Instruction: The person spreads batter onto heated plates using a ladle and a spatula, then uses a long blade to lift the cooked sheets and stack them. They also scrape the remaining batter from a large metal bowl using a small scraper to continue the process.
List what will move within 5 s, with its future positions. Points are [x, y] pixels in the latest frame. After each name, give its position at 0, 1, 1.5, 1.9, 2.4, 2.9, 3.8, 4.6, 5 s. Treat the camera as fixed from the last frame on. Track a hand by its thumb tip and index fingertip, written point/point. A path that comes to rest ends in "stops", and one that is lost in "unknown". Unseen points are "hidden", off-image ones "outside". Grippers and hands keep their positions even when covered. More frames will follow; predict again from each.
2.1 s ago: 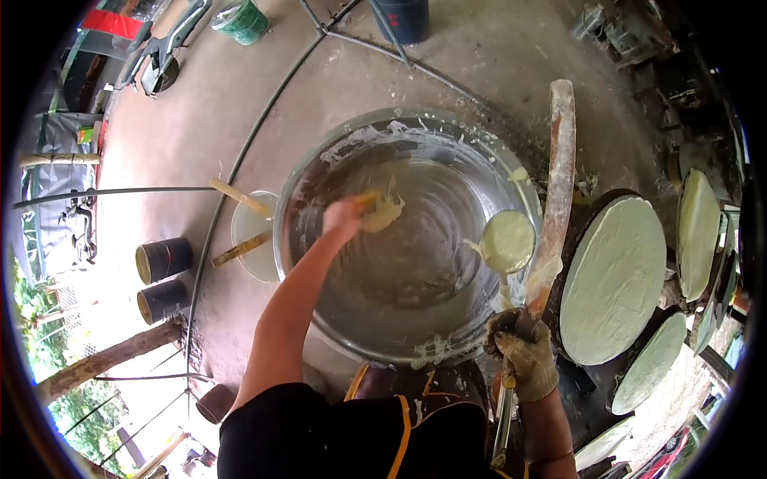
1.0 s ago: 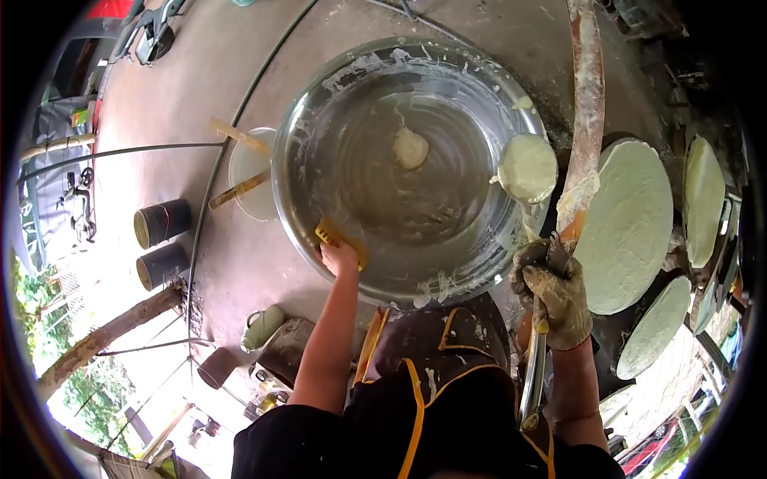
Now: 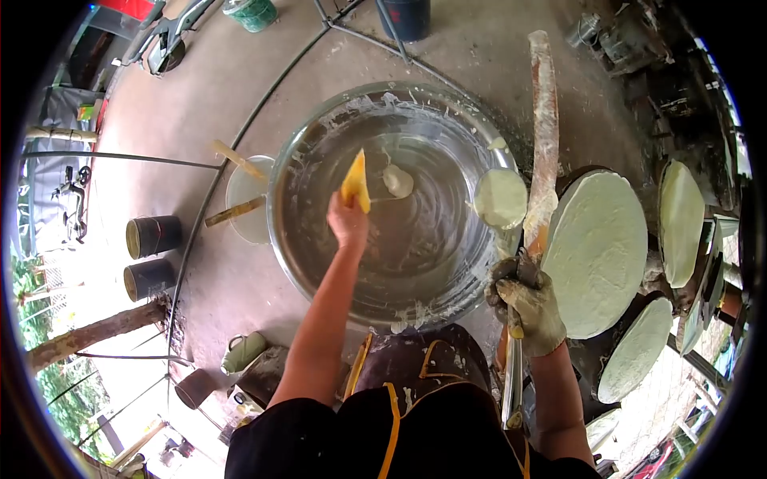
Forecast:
yellow plastic scraper: [356, 183] [254, 207] stops
long-handled metal ladle: [506, 251] [467, 257] [477, 290] [521, 320] [597, 441] [614, 474] [604, 445] [627, 404] [630, 387]
long wooden-handled spreading blade: [542, 198] [532, 207] [491, 270] [538, 281] [569, 464] outside [565, 472] [600, 437] [604, 426]
round pale cooked sheet: [591, 437] [591, 437] [591, 437] [591, 437] [591, 437] [587, 448] [618, 462] [714, 235] [678, 223]
left hand: [352, 195]/[346, 195] [397, 295]/[400, 286] [446, 310]/[445, 332] [472, 348]/[460, 371] [572, 455]/[558, 459] outside [586, 458]/[580, 463] [606, 429]/[605, 435] [610, 416]/[611, 423]
right hand: [502, 281]/[499, 274] [481, 289]/[463, 271] [464, 291]/[455, 286] [501, 337]/[499, 321] [551, 474]/[571, 457] [582, 455]/[588, 455] outside [725, 301]/[722, 296] [685, 285]/[682, 286]

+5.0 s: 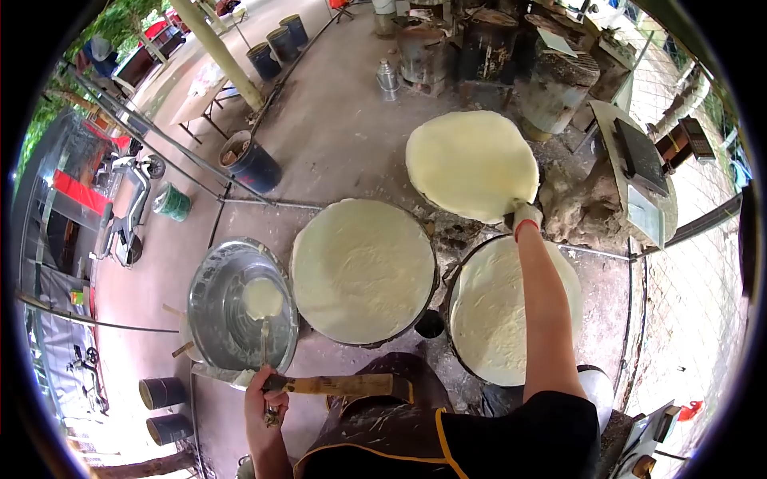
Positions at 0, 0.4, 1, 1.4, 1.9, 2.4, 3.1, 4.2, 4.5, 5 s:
long-handled metal ladle: [265, 340] [247, 349] [193, 337] [217, 324] [175, 322] [174, 329] outside outside outside outside
long wooden-handled spreading blade: [282, 383] [258, 376] [239, 308] [258, 322] [204, 328] [214, 334] outside outside outside outside
left hand: [264, 368]/[269, 374] [256, 361]/[258, 371] [198, 358]/[198, 366] [224, 336]/[223, 343] [180, 347]/[177, 355] [181, 360]/[179, 363] outside outside outside outside
right hand: [519, 203]/[523, 206] [287, 353]/[284, 334] [245, 338]/[246, 330] [264, 334]/[270, 331] [213, 345]/[214, 341] [224, 361]/[226, 349] outside outside outside outside

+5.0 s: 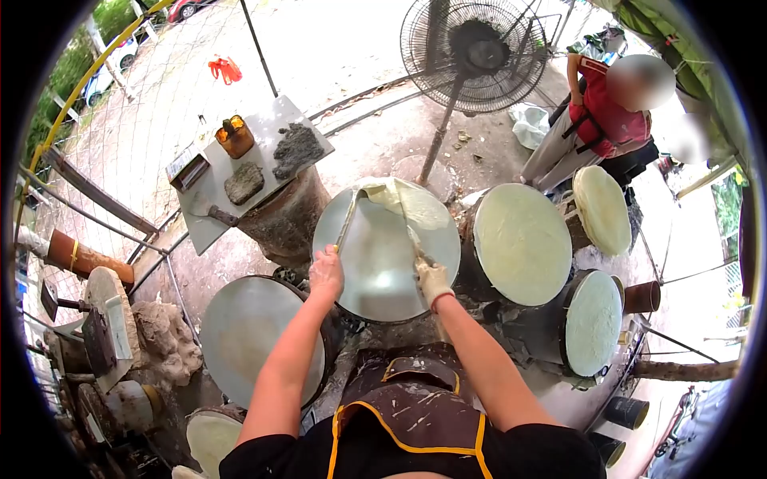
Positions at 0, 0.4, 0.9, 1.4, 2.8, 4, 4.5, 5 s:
long-handled metal ladle: [349, 220] [330, 241] [312, 267] [310, 255] [316, 366] [293, 450] [284, 461] [322, 463]
long wooden-handled spreading blade: [417, 245] [424, 244] [395, 243] [388, 242] [401, 264] [358, 343] [392, 343] [391, 347]
left hand: [332, 260]/[328, 252] [308, 284]/[310, 260] [302, 319]/[299, 300] [329, 317]/[333, 309] [360, 396]/[356, 390] [314, 477]/[317, 471] outside outside
right hand: [423, 265]/[425, 262] [425, 262]/[423, 257] [407, 258]/[404, 252] [413, 248]/[408, 246] [425, 254]/[420, 258] [371, 358]/[368, 352] [381, 354]/[381, 353] [403, 364]/[407, 361]

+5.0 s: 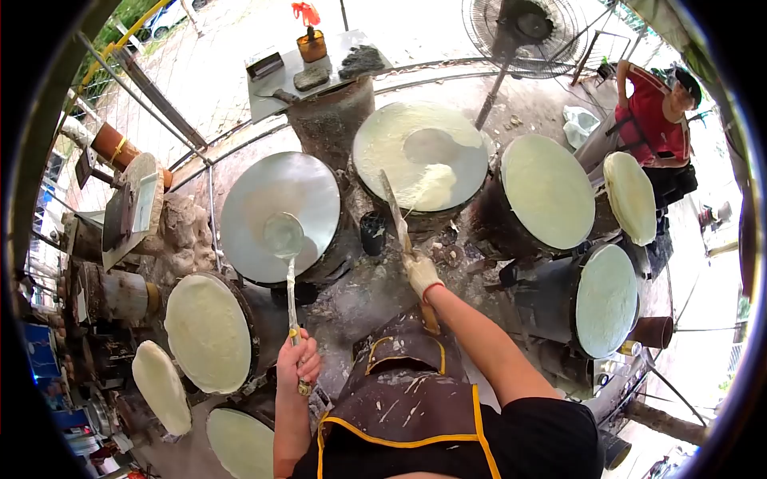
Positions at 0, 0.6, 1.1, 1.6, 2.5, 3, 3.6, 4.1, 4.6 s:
long-handled metal ladle: [291, 296] [436, 256] [444, 231] [401, 230] [386, 236] [401, 231] [405, 223] [428, 194] [435, 206]
long wooden-handled spreading blade: [403, 234] [482, 207] [474, 234] [475, 170] [457, 176] [463, 165] [454, 152] [440, 203] [457, 211]
left hand: [301, 342]/[303, 334] [446, 308]/[452, 303] [457, 281]/[460, 278] [408, 280]/[411, 276] [395, 276]/[395, 272] [411, 268]/[412, 263] [419, 249]/[416, 256] [449, 214]/[444, 219] [443, 227]/[445, 232]
right hand: [411, 253]/[415, 255] [485, 232]/[482, 232] [495, 248]/[492, 244] [482, 180]/[481, 171] [462, 193]/[459, 188] [468, 171]/[467, 170] [469, 167]/[462, 165] [457, 224]/[452, 227] [466, 212]/[461, 209]

